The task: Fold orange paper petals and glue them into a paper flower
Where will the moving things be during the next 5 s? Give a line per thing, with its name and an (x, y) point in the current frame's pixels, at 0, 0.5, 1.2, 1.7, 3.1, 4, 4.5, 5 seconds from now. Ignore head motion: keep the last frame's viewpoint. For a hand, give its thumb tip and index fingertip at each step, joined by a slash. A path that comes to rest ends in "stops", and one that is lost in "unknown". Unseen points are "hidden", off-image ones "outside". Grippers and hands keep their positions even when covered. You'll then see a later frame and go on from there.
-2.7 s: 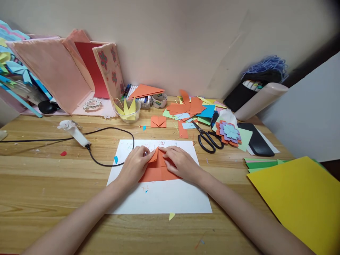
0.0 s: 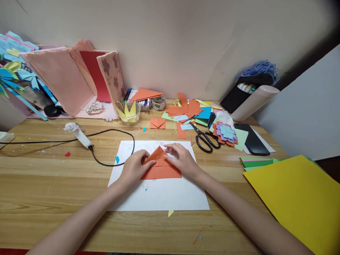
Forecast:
large folded orange paper: (160, 164) (160, 156) (159, 154) (159, 154) (160, 153) (158, 153) (158, 151) (151, 159)
left hand: (155, 161)/(149, 161) (149, 162)/(154, 163) (151, 157)/(149, 164) (151, 155)/(147, 162) (154, 168)/(163, 154) (155, 168)/(156, 157) (154, 156)/(159, 151) (150, 152)/(152, 155)
right hand: (167, 155)/(164, 150) (170, 166)/(167, 169) (166, 155)/(170, 159) (166, 153)/(171, 156) (167, 153)/(168, 154) (181, 168)/(172, 163) (167, 153)/(163, 153) (160, 151)/(158, 151)

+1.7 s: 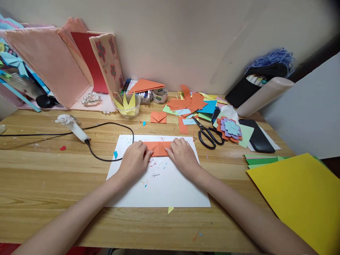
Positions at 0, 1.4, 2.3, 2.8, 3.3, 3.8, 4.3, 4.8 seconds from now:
large folded orange paper: (159, 149) (161, 148) (159, 148) (158, 146) (151, 155) (152, 157) (153, 163) (154, 166)
left hand: (151, 150)/(147, 157) (154, 164)/(163, 150) (155, 164)/(156, 153) (155, 152)/(160, 147) (149, 148)/(152, 150) (149, 151)/(150, 151) (152, 155)/(154, 154) (152, 156)/(153, 158)
right hand: (167, 148)/(172, 152) (168, 148)/(169, 150) (182, 165)/(173, 160) (168, 149)/(164, 148) (161, 147)/(159, 146) (160, 153)/(156, 147) (160, 154)/(159, 154) (157, 155)/(156, 160)

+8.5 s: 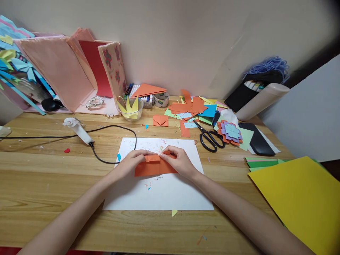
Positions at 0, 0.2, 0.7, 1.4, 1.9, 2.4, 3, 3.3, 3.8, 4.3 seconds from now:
large folded orange paper: (157, 166) (158, 164) (158, 167) (159, 168) (158, 170) (158, 171) (156, 170) (156, 172) stops
left hand: (147, 158)/(158, 156) (150, 161)/(159, 156) (154, 157)/(156, 160) (158, 158)/(155, 164) (157, 158)/(156, 166) (156, 158)/(154, 164) (157, 160)/(156, 164) stops

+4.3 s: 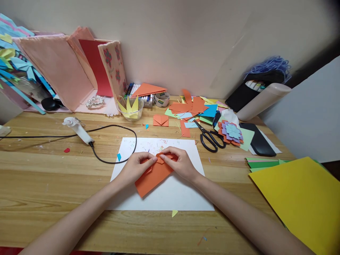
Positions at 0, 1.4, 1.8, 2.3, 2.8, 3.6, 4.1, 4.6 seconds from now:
left hand: (159, 159)/(157, 166) (155, 155)/(155, 162) (157, 158)/(154, 166) (157, 159)/(155, 163) (158, 158)/(159, 163) (158, 159)/(155, 164) (159, 162)/(155, 151) (158, 163)/(154, 150)
right hand: (162, 156)/(160, 156) (162, 158)/(160, 156) (161, 161)/(160, 161) (162, 164)/(160, 165) (162, 158)/(163, 158) (161, 157)/(162, 159) (160, 160)/(160, 160) (159, 161)/(159, 163)

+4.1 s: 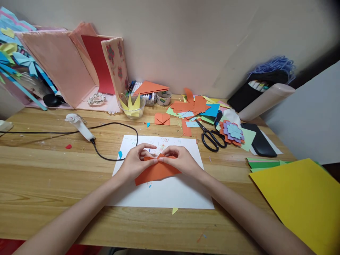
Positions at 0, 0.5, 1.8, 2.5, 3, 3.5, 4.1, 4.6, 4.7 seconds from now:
large folded orange paper: (158, 171) (160, 171) (160, 170) (159, 175) (159, 179) (159, 170) (161, 174) (156, 165) (156, 169)
left hand: (160, 160)/(156, 149) (159, 161)/(156, 148) (158, 158)/(158, 159) (156, 161)/(154, 169) (156, 166)/(154, 169) (158, 162)/(155, 164) (159, 161)/(156, 166) (158, 156)/(158, 151) (159, 156)/(157, 159)
right hand: (161, 158)/(161, 158) (160, 159)/(161, 161) (162, 158)/(162, 161) (161, 163)/(161, 166) (160, 167)/(160, 168) (160, 160)/(161, 161) (160, 158)/(160, 158) (164, 152)/(163, 152) (162, 155)/(164, 156)

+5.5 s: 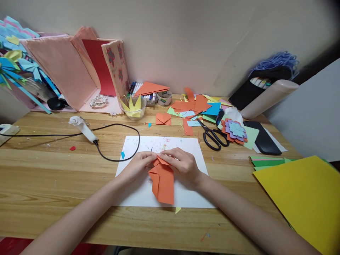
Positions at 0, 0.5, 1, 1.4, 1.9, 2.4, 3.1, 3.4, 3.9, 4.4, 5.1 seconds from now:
large folded orange paper: (163, 179) (159, 167) (159, 168) (158, 167) (158, 159) (155, 161) (156, 162) (156, 161) (158, 161) (158, 161) (155, 161)
left hand: (160, 155)/(159, 164) (159, 152)/(158, 153) (160, 155)/(157, 157) (160, 156)/(156, 160) (160, 153)/(158, 154) (159, 156)/(154, 162) (160, 156)/(156, 160) (160, 155)/(156, 162) (161, 157)/(150, 164) (161, 157)/(149, 163) (160, 155)/(153, 160)
right hand: (166, 160)/(157, 157) (171, 152)/(161, 146) (164, 156)/(166, 159) (163, 159)/(166, 160) (164, 154)/(167, 155) (164, 157)/(171, 163) (163, 159)/(170, 164) (163, 157)/(167, 163) (164, 153)/(164, 160) (162, 157)/(162, 159) (162, 162)/(162, 164)

